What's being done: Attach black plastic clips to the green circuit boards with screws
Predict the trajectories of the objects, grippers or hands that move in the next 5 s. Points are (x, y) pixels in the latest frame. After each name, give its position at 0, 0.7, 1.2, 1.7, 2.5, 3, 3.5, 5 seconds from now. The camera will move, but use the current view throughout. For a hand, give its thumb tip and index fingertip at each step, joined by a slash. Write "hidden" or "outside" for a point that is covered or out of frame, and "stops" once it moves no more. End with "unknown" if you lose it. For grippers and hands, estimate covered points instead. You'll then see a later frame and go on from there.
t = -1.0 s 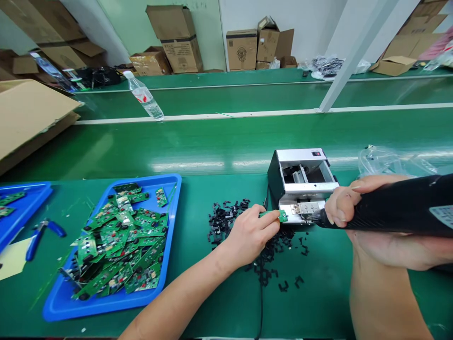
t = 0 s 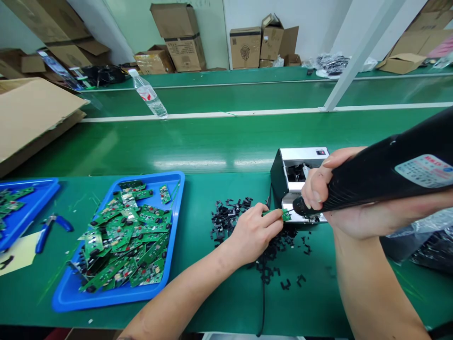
black electric screwdriver: (379, 172) (386, 194) (390, 205) (393, 197) (380, 196) (404, 184) (338, 215) (341, 213)
green circuit board: (281, 215) (282, 216) (281, 216) (281, 216) (281, 216) (259, 207) (226, 141) (224, 139)
left hand: (273, 223)/(279, 225) (273, 222)/(278, 225) (273, 222)/(278, 225) (273, 221)/(278, 225) (272, 222)/(278, 225) (259, 201)/(262, 202) (229, 156)/(230, 141) (169, 197)/(160, 196)

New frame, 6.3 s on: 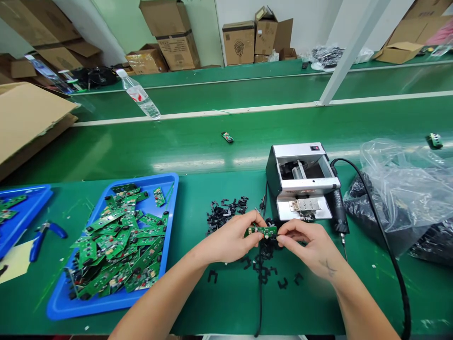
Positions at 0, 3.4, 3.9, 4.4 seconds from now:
black electric screwdriver: (338, 210) hidden (384, 196) hidden
green circuit board: (263, 230) (280, 214) stops
left hand: (264, 234)/(264, 233) (271, 223)/(277, 225) stops

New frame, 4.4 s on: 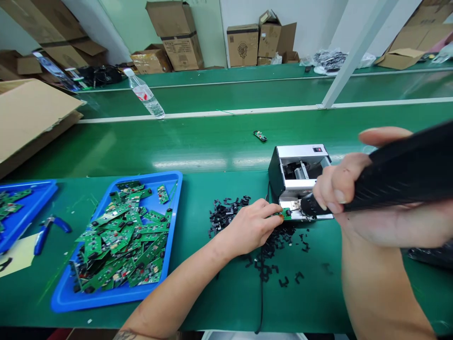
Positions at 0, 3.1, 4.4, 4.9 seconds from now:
black electric screwdriver: (386, 177) (371, 190) hidden (388, 182)

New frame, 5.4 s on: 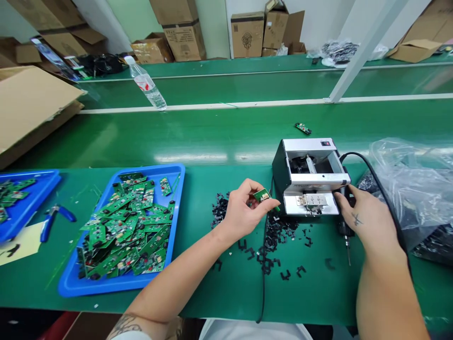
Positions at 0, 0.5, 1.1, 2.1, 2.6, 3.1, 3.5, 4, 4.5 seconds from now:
black electric screwdriver: (372, 192) (350, 205) stops
green circuit board: (260, 196) (265, 194) (270, 201) (287, 225) (280, 215) (271, 223) (274, 224) (276, 224) (281, 216)
black plastic clip: (285, 275) (284, 275) hidden (311, 214) (297, 219) (291, 227) (289, 227) (289, 227) (291, 216)
left hand: (279, 201)/(263, 198) (275, 194)/(269, 204) (275, 202)/(271, 201) (302, 234)/(297, 229) (291, 224)/(289, 224) (274, 227)/(281, 232) (277, 228)/(276, 228) (277, 227)/(276, 228) (279, 217)/(282, 223)

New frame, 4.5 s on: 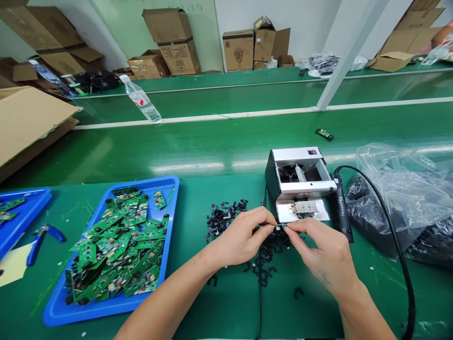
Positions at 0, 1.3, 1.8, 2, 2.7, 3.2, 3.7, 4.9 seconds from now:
black electric screwdriver: (340, 212) hidden hidden hidden (372, 202) (349, 176) (342, 174) hidden
left hand: (272, 227)/(276, 233) (262, 223)/(273, 226) stops

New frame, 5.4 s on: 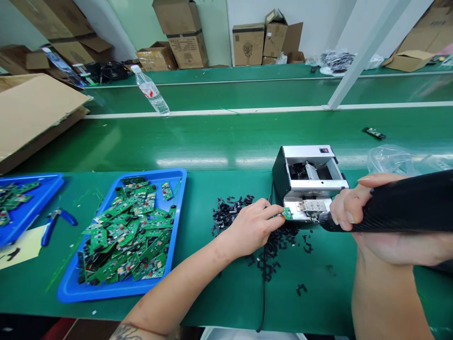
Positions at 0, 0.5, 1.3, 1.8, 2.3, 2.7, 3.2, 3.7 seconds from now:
black electric screwdriver: (396, 203) (394, 194) (389, 190) (406, 185) (342, 206) (348, 206) stops
green circuit board: (283, 213) (284, 214) (283, 213) (280, 206) (241, 151) (247, 148) stops
green circuit board: hidden hidden hidden hidden hidden hidden (141, 189) (145, 175)
left hand: (269, 220)/(279, 222) (270, 221)/(279, 223) (271, 221)/(279, 224) (270, 210)/(276, 212) (239, 161)/(245, 149) (181, 177)/(180, 164) (153, 192)/(144, 190) (150, 178)/(147, 177)
right hand: outside/(366, 184) outside/(357, 172) unknown

